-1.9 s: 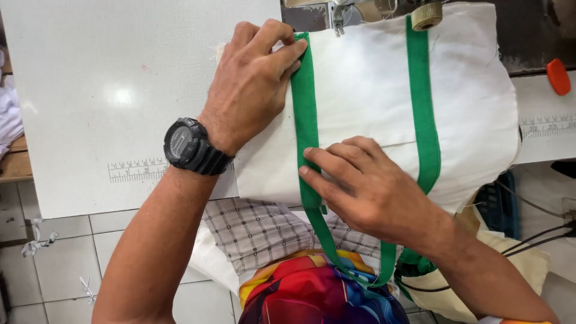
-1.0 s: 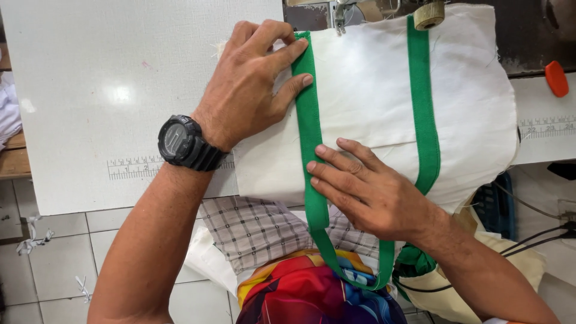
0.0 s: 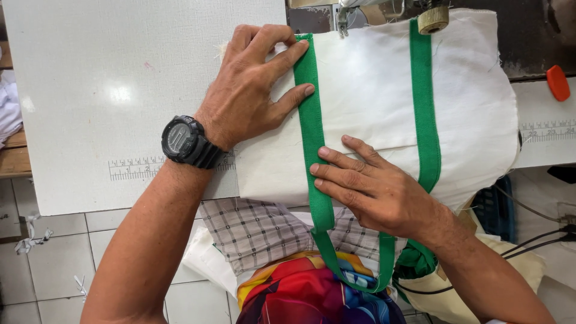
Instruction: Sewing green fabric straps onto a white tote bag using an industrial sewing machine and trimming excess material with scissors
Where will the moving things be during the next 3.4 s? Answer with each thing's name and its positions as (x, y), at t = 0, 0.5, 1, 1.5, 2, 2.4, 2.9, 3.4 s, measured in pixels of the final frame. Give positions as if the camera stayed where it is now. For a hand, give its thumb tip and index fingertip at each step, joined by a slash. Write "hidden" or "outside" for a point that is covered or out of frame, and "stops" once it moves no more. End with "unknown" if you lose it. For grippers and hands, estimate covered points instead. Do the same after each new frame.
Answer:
white tote bag fabric: (369, 115) (369, 114) (369, 113) (387, 122) (407, 106) (406, 102) stops
green fabric strap: (313, 146) (312, 144) (312, 142) (329, 154) (348, 137) stops
left hand: (313, 87)/(305, 45) (309, 85)/(300, 46) (315, 89)/(303, 46) (335, 113)/(319, 57) (357, 90)/(341, 34) stops
right hand: (333, 191)/(314, 182) (336, 189)/(315, 181) (336, 188)/(314, 181) (369, 151)/(372, 97) (361, 126)/(351, 72) (360, 124)/(351, 71) (360, 124)/(351, 71) (361, 126)/(349, 80)

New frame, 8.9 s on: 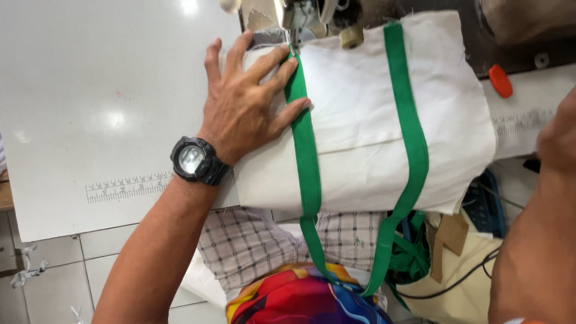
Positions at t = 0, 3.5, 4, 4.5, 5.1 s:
white tote bag fabric: (358, 121) (343, 112) stops
green fabric strap: (307, 160) (301, 153) stops
left hand: (310, 102)/(294, 59) (301, 97)/(282, 48) stops

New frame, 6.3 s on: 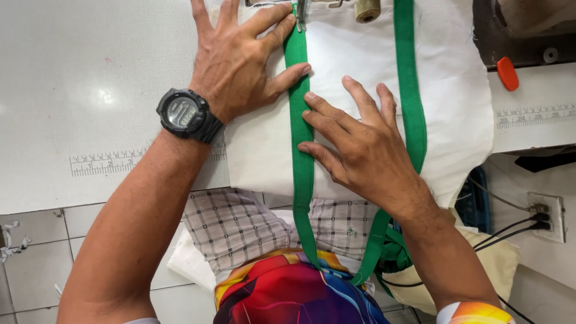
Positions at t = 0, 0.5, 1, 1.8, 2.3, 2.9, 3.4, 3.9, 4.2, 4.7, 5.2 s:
white tote bag fabric: (356, 95) (355, 118) (351, 140) (351, 161) (355, 157) (356, 149) (358, 134) (357, 140) (356, 143) (349, 172) (350, 177)
green fabric strap: (302, 135) (302, 153) (299, 174) (304, 187) (305, 182) (306, 183) (305, 172) (306, 181) (302, 181) (305, 202) (307, 212)
left hand: (313, 68)/(292, 15) (267, 93)/(257, 60) (283, 144)/(299, 131) (298, 189)/(284, 144) (297, 183)/(296, 140) (295, 180)/(306, 148) (294, 201)/(311, 164) (288, 196)/(311, 162) (275, 237)/(264, 216) (299, 235)/(302, 249) (295, 241)/(301, 252)
right hand: (303, 146)/(306, 114) (321, 273)/(341, 272) (298, 236)/(300, 233) (311, 254)/(316, 254) (312, 245)/(315, 247) (310, 246)/(320, 253) (307, 228)/(309, 231) (306, 238)/(311, 241) (306, 244)/(313, 248) (305, 258)/(306, 255) (309, 283)/(315, 280)

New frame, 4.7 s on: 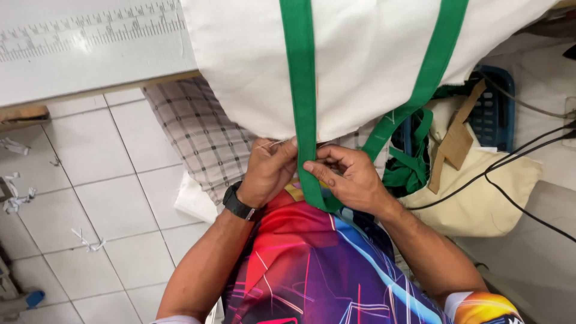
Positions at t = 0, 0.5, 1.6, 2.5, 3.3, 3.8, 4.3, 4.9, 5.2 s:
white tote bag fabric: (360, 50) (362, 53) (370, 20) outside outside outside outside outside outside
green fabric strap: (304, 99) (306, 104) (305, 80) outside outside outside outside outside outside
left hand: (298, 140)/(302, 156) (293, 144)/(301, 157) (311, 147)/(290, 173) outside outside outside outside outside outside
right hand: (307, 167)/(308, 164) (312, 189)/(319, 188) (316, 169)/(328, 177) (321, 39)/(308, 11) (307, 34)/outside (312, 102)/(326, 83) (341, 99)/(330, 68) (322, 25)/(314, 32) (328, 15)/(318, 20)

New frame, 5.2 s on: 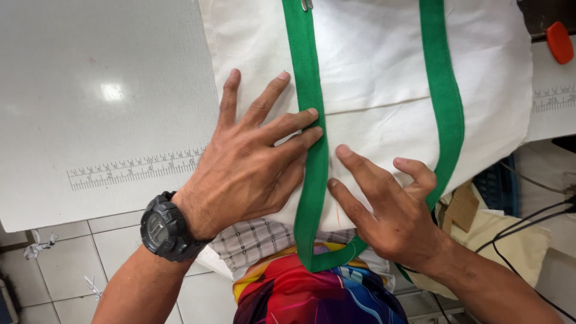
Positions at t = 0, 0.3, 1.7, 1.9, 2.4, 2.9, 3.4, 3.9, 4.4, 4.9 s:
white tote bag fabric: (371, 101) (373, 84) (358, 36) (359, 30) (370, 18) (377, 22) (381, 26) (380, 41) (373, 73) (413, 35)
green fabric strap: (317, 153) (318, 143) (305, 91) (306, 81) (313, 65) (316, 66) (318, 68) (308, 92) (309, 123) (316, 111)
left hand: (309, 159)/(319, 136) (319, 145)/(311, 133) (316, 115)/(307, 61) (318, 107)/(309, 47) (319, 86)/(306, 21) (316, 59)/outside (316, 43)/outside (301, 28)/outside (278, 150)/(242, 63) (233, 108)/(236, 86)
right hand: (341, 186)/(333, 184) (335, 185)/(332, 184) (327, 153)/(325, 150) (330, 142)/(326, 140) (341, 117)/(333, 117) (353, 93)/(333, 93) (372, 91)/(339, 79) (379, 99)/(334, 64) (417, 144)/(421, 112) unknown

